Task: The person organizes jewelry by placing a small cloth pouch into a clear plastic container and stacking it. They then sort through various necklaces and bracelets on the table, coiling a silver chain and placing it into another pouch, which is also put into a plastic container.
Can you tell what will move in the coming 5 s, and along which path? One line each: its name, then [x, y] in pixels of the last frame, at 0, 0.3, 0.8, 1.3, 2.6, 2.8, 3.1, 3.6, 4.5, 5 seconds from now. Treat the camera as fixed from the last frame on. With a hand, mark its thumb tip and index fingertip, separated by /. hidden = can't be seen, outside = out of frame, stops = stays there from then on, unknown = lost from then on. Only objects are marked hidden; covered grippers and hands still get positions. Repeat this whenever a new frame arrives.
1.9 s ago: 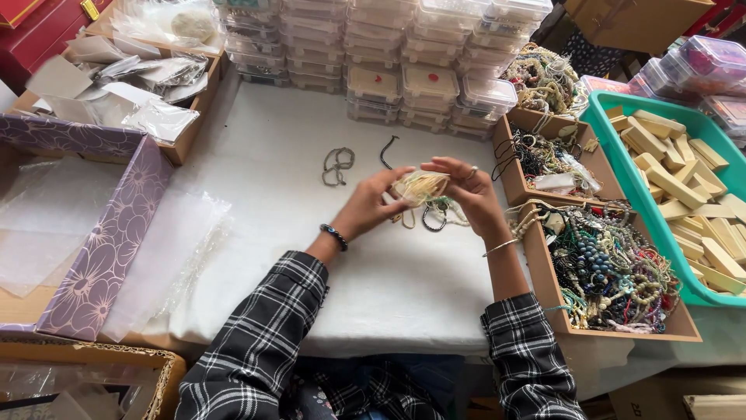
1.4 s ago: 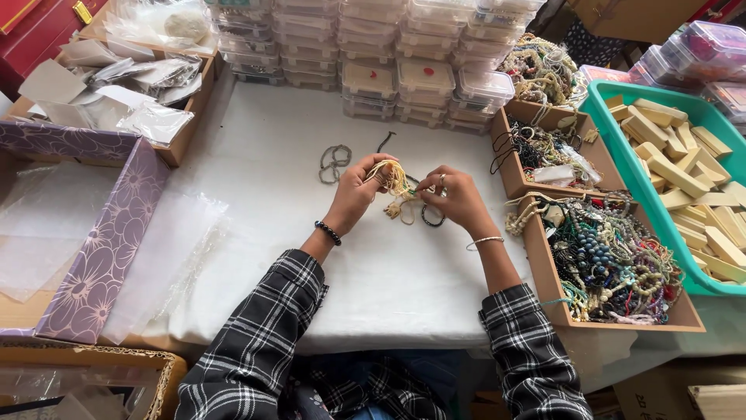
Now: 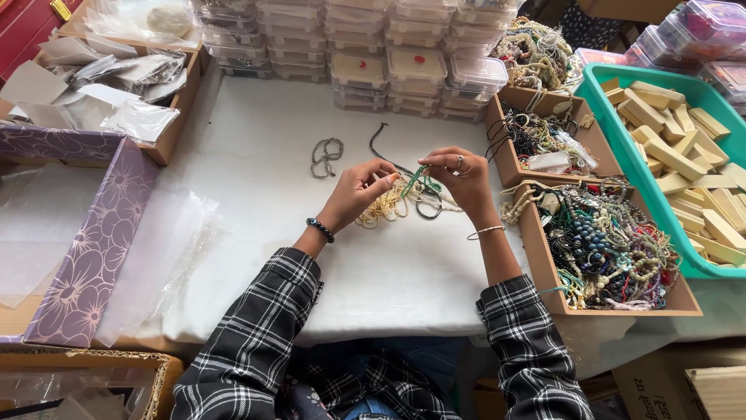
dark bead necklace with ring pendant: [410, 177] [410, 177] [410, 177] [410, 177] [410, 177] [410, 177] [410, 177] [411, 177] [411, 180] [426, 183]
green bead strand: [415, 182] [419, 174] [419, 167] [394, 181] [305, 158] [309, 168] stops
white pearl strand: [441, 201] [441, 201] [441, 201] [441, 201] [435, 154] [434, 156] [421, 165] [354, 141] [331, 130] [337, 144]
left hand: [394, 178]/[396, 179] [405, 195]/[405, 183] [403, 198]/[402, 174] [397, 180]/[403, 173] [368, 177]/[356, 157] [360, 179]/[357, 144] [412, 202]/[412, 164] [367, 145]/[373, 132] [329, 126]/[348, 118] [349, 142]/[337, 145]
right hand: [425, 168]/[422, 160] [429, 166]/[426, 155] [438, 162]/[436, 153] [429, 167]/[420, 160] [466, 150]/[465, 143] [462, 159]/[460, 150] [443, 170]/[442, 161] [422, 214]/[418, 177] [425, 196]/[430, 189] [457, 147]/[460, 143]

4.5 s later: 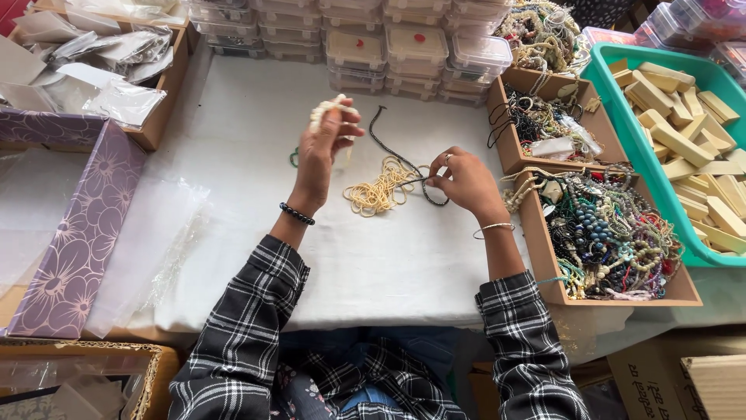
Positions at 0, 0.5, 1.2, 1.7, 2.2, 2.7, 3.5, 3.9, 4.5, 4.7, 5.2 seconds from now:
dark bead necklace with ring pendant: [415, 171] [431, 175] [418, 179] [386, 162] [400, 179] [405, 184] [407, 211] [409, 167] [335, 127] [370, 142] [375, 163]
thin golden bead strand: [377, 191] [377, 191] [377, 191] [377, 191] [377, 191] [377, 191] [377, 191] [377, 191] [396, 154] [475, 118] [475, 118]
white pearl strand: [330, 115] [335, 129] [343, 148] stops
left hand: [328, 111]/[347, 103] [349, 128]/[336, 132] [388, 156]/[401, 176] [387, 145]/[411, 150] [406, 168]/[423, 166] [412, 192]/[426, 176] [423, 192]/[439, 202] [391, 148]/[407, 144] [351, 131]/[360, 112] [389, 152]/[399, 138] [402, 177]/[406, 146]
right hand: [427, 185]/[432, 178] [461, 135]/[465, 131] [434, 170]/[435, 162] [407, 178]/[410, 179] [414, 167]/[410, 150] [408, 182]/[408, 141] [407, 180]/[403, 157] [416, 160]/[411, 155] [411, 168]/[403, 154] [439, 151]/[441, 135] [407, 184]/[402, 184]

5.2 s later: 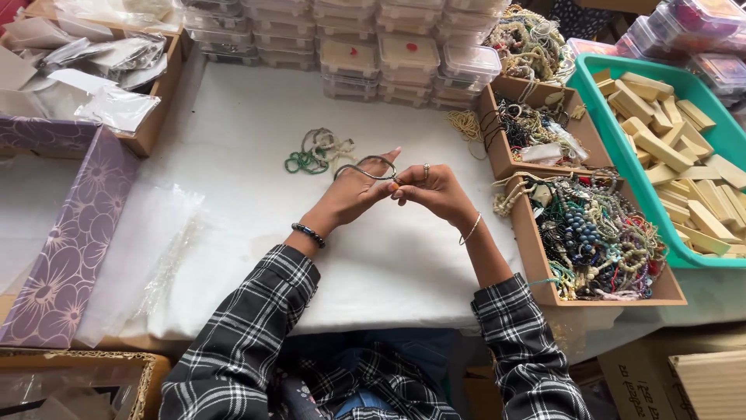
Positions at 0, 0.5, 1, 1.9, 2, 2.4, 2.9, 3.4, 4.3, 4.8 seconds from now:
dark bead necklace with ring pendant: [371, 168] [387, 193] [419, 173] [397, 171] [395, 175] [390, 178] [385, 178] [373, 178] [362, 174] [326, 170]
green bead strand: [304, 162] [247, 153] [255, 151] stops
white pearl strand: [335, 152] [238, 127] [231, 130] stops
grey bead strand: [318, 141] [232, 121] stops
left hand: [395, 181]/[398, 151] [318, 148]/[296, 131] [412, 206]/[417, 203] [358, 172]/[358, 171] [352, 171]/[350, 171] [338, 175]/[338, 169] [321, 168]/[324, 162] [322, 198]/[336, 182] [325, 147]/[322, 147] [315, 131]/[318, 134]
right hand: [399, 189]/[394, 188] [418, 175]/[412, 176] [451, 167]/[436, 163] [435, 156]/[435, 158] [439, 155]/[439, 157] [440, 160]/[443, 160] [449, 157]/[452, 154] [406, 176]/[403, 172] [388, 173]/[387, 168] [337, 172]/[331, 162]

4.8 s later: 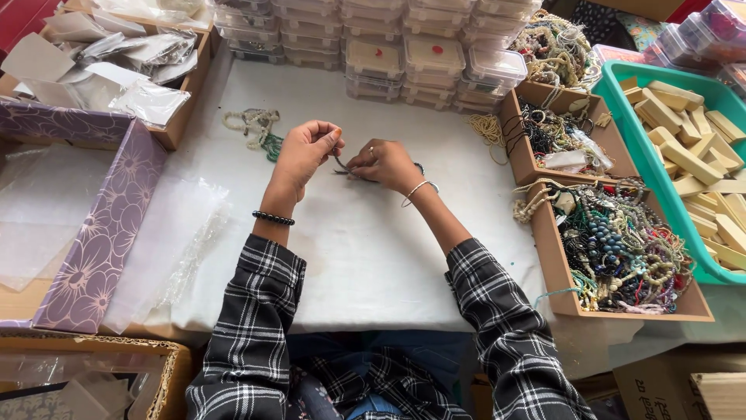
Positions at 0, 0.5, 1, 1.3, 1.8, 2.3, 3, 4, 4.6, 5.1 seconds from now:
dark bead necklace with ring pendant: [346, 170] [365, 184] [371, 183] [371, 184] [367, 184] [366, 186] [366, 186] [361, 187] [368, 183] [370, 182]
left hand: [339, 132]/[341, 134] [351, 142]/[357, 144] [366, 151]/[373, 145] [367, 152]/[362, 121] [366, 153]/[359, 119] [366, 155]/[359, 119] [365, 155]/[359, 120] [359, 158]/[356, 127] [358, 149]/[353, 122] [372, 150]/[371, 131]
right hand: [357, 172]/[351, 163] [360, 159]/[356, 155] [382, 148]/[380, 145] [380, 153]/[377, 148] [375, 156]/[375, 149] [377, 155]/[377, 148] [377, 156]/[377, 150] [368, 162]/[371, 157] [384, 154]/[381, 150] [382, 153]/[379, 146]

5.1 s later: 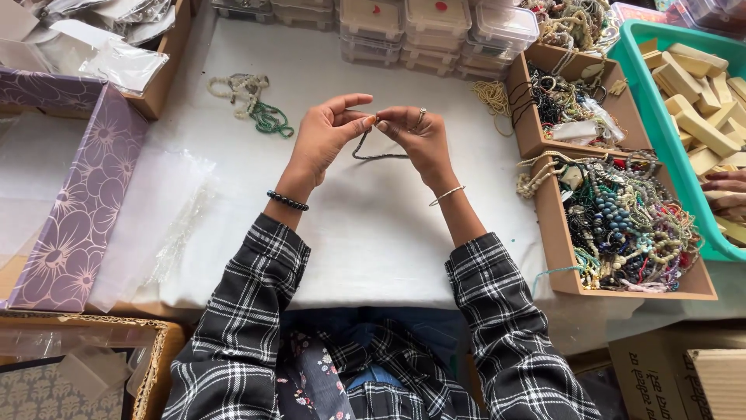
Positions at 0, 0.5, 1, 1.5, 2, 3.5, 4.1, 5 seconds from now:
dark bead necklace with ring pendant: [369, 155] [384, 155] [389, 159] [455, 139] [430, 130] [410, 140] [393, 134] [390, 136]
left hand: [371, 121]/[370, 99] [378, 121]/[374, 105] [377, 114]/[383, 103] [430, 174]/[442, 185] [383, 141]/[392, 133] [385, 103]/[419, 118] [397, 119]/[408, 109] [391, 114]/[403, 110]
right hand: [382, 124]/[379, 116] [384, 124]/[384, 115] [400, 118]/[398, 109] [513, 78]/[513, 68] [501, 95]/[502, 84] [423, 112]/[423, 106] [413, 117]/[404, 104] [402, 112]/[400, 102]

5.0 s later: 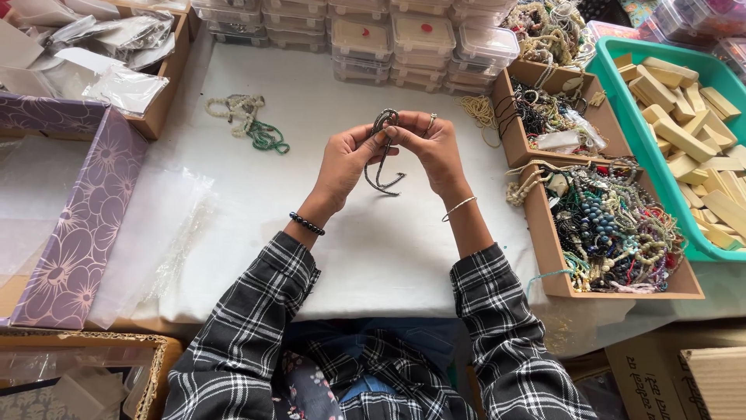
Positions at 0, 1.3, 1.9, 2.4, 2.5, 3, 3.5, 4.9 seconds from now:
dark bead necklace with ring pendant: [382, 152] [392, 124] [427, 127] [433, 143] [428, 145] [419, 127] [418, 140] [380, 121]
left hand: [382, 131]/[394, 127] [371, 125]/[377, 136] [400, 152]/[395, 184] [404, 186]/[397, 213] [402, 189]/[397, 212] [389, 152]/[396, 158] [406, 162]/[412, 140] [368, 148]/[386, 124]
right hand: [393, 128]/[391, 119] [418, 115]/[415, 101] [453, 92]/[446, 83] [479, 88]/[483, 71] [473, 91]/[479, 71] [455, 95]/[463, 70] [445, 120]/[451, 102] [432, 116]/[440, 109]

